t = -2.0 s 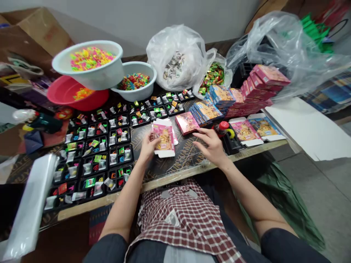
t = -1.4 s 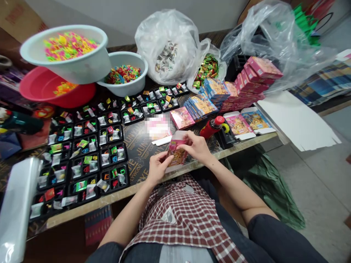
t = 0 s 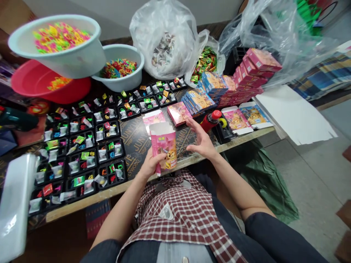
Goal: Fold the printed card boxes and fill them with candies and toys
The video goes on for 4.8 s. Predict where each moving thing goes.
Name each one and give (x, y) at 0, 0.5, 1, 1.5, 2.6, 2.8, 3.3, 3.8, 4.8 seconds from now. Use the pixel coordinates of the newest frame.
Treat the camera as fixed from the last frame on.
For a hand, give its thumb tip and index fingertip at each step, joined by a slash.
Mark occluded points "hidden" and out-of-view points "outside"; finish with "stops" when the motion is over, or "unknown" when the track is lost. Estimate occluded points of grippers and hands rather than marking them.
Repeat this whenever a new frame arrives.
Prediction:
pink printed card box: (164, 149) (177, 147) (175, 149) (173, 152) (167, 157) (165, 158) (173, 146) (181, 143) (178, 146)
left hand: (170, 155)/(170, 144) (165, 138)/(170, 140) (167, 144)/(168, 143) (167, 148)/(167, 148) (41, 120)/(17, 110) (146, 144)/(147, 132) (165, 146)/(171, 135) (176, 144)/(189, 138) (175, 148)/(183, 142)
right hand: (183, 152)/(181, 126) (177, 147)/(178, 142) (184, 142)/(181, 142) (177, 147)/(175, 149) (178, 154)/(173, 153) (176, 154)/(170, 152) (238, 134)/(240, 130) (232, 132)/(231, 135) (185, 146)/(178, 148)

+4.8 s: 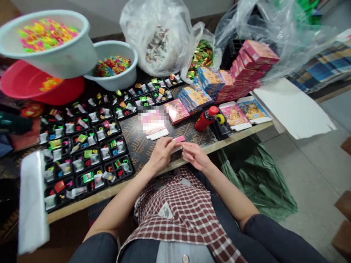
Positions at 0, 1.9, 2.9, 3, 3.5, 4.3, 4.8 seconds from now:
pink printed card box: (175, 144) (168, 145) (163, 162) (164, 163) (165, 165) (161, 148) (167, 154)
black tray of candies and toys: (112, 150) (112, 150) (112, 151) (112, 151) (120, 147) (183, 133) (182, 152)
stack of clear plastic sleeves: (33, 199) (14, 205) (25, 198) stops
left hand: (173, 146)/(180, 140) (4, 186)/outside (178, 167)/(172, 150) (178, 171)/(172, 151) (178, 176)/(174, 156) (163, 157)/(161, 137) (173, 161)/(172, 139)
right hand: (182, 144)/(175, 147) (167, 149)/(175, 148) (121, 155)/(106, 145) (121, 156)/(106, 145) (126, 152)/(112, 138) (187, 142)/(176, 120) (179, 159)/(167, 140)

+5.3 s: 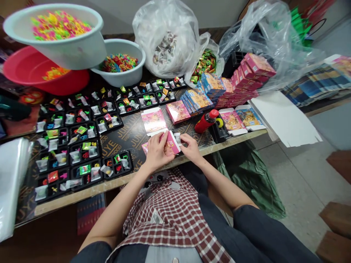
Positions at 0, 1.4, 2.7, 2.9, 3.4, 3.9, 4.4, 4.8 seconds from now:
pink printed card box: (163, 145) (165, 146) (169, 151) (171, 153) (173, 146) (174, 144) stops
left hand: (171, 153)/(168, 131) (158, 141)/(158, 140) (161, 153)/(166, 154) (162, 160)/(169, 156) (170, 148)/(174, 146) (171, 146)/(176, 144) (172, 148)/(175, 143) (175, 146)/(178, 145)
right hand: (177, 143)/(171, 137) (168, 133)/(168, 131) (174, 146)/(173, 147) (179, 151)/(177, 148) (223, 133)/(225, 134) (227, 139)/(228, 143) (180, 151)/(173, 149) (180, 146)/(176, 152)

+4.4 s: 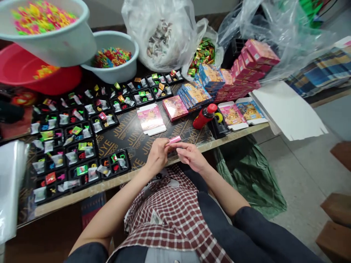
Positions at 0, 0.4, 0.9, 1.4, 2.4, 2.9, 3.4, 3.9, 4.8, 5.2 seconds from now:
pink printed card box: (172, 144) (173, 142) (173, 109) (175, 105) stops
pink printed card box: (151, 119) (151, 119) (151, 119) (151, 119) (151, 119) (150, 120) (139, 132) (154, 146) (157, 152) (161, 146)
red bottle: (204, 116) (204, 116) (201, 120) (192, 133) outside outside stops
left hand: (168, 146)/(171, 141) (171, 144)/(174, 143) (169, 124)/(178, 119) (186, 143)/(188, 123) outside (72, 139)/(61, 132) (137, 142)/(140, 133) (149, 156)/(160, 153) (160, 157)/(164, 148) (146, 139)/(154, 140)
right hand: (176, 150)/(169, 147) (176, 144)/(173, 150) (196, 124)/(209, 109) (187, 138)/(197, 126) (183, 144)/(182, 145) (139, 136)/(142, 119) (143, 140)/(137, 133) (153, 147)/(153, 148) (167, 150)/(164, 131) (164, 144)/(163, 141)

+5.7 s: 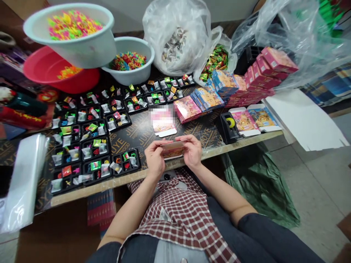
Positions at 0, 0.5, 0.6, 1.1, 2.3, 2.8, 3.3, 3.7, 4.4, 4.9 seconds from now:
pink printed card box: (174, 149) (173, 149) (171, 150) (176, 143) (180, 142) (179, 144) (185, 150) (182, 174) (79, 198) (135, 157)
black tray of candies and toys: (126, 162) (126, 162) (126, 162) (126, 162) (126, 162) (126, 162) (126, 162) (126, 162) (126, 164) (160, 141)
left hand: (164, 146)/(165, 143) (168, 145)/(168, 145) (168, 149)/(167, 147) (170, 143)/(177, 139) (175, 144)/(180, 138) (178, 144)/(182, 141) (180, 153)/(177, 151) (194, 178)/(187, 148) (96, 193)/(68, 165) (145, 166)/(136, 141)
right hand: (184, 141)/(180, 140) (179, 142)/(178, 143) (178, 144)/(177, 145) (223, 135)/(222, 128) (206, 147)/(198, 144) (184, 148)/(177, 146) (193, 149)/(186, 146) (190, 158)/(178, 161) (135, 170)/(116, 155) (167, 152)/(153, 131)

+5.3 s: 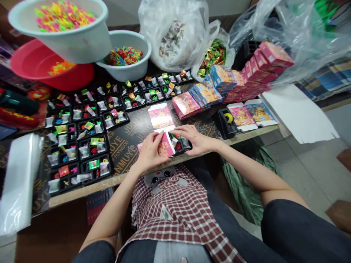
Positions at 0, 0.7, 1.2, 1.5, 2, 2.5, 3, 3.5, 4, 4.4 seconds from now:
pink printed card box: (161, 147) (164, 144) (177, 142) (175, 144) (178, 145) (178, 146) (181, 142) (180, 140) (184, 138) (186, 137)
left hand: (170, 158)/(166, 131) (173, 150)/(167, 130) (168, 138)/(170, 136) (168, 139)/(166, 137) (172, 146)/(171, 146) (172, 146)/(173, 146) (176, 141)/(182, 137) (172, 141)/(183, 135) (177, 139)/(187, 134) (181, 138)/(187, 132)
right hand: (183, 152)/(168, 132) (177, 137)/(173, 135) (180, 126)/(182, 132) (181, 130)/(181, 129) (185, 135)/(183, 140) (182, 138)/(180, 139) (199, 138)/(198, 134) (233, 128)/(234, 130) (235, 135)/(236, 138) (212, 139)/(207, 137)

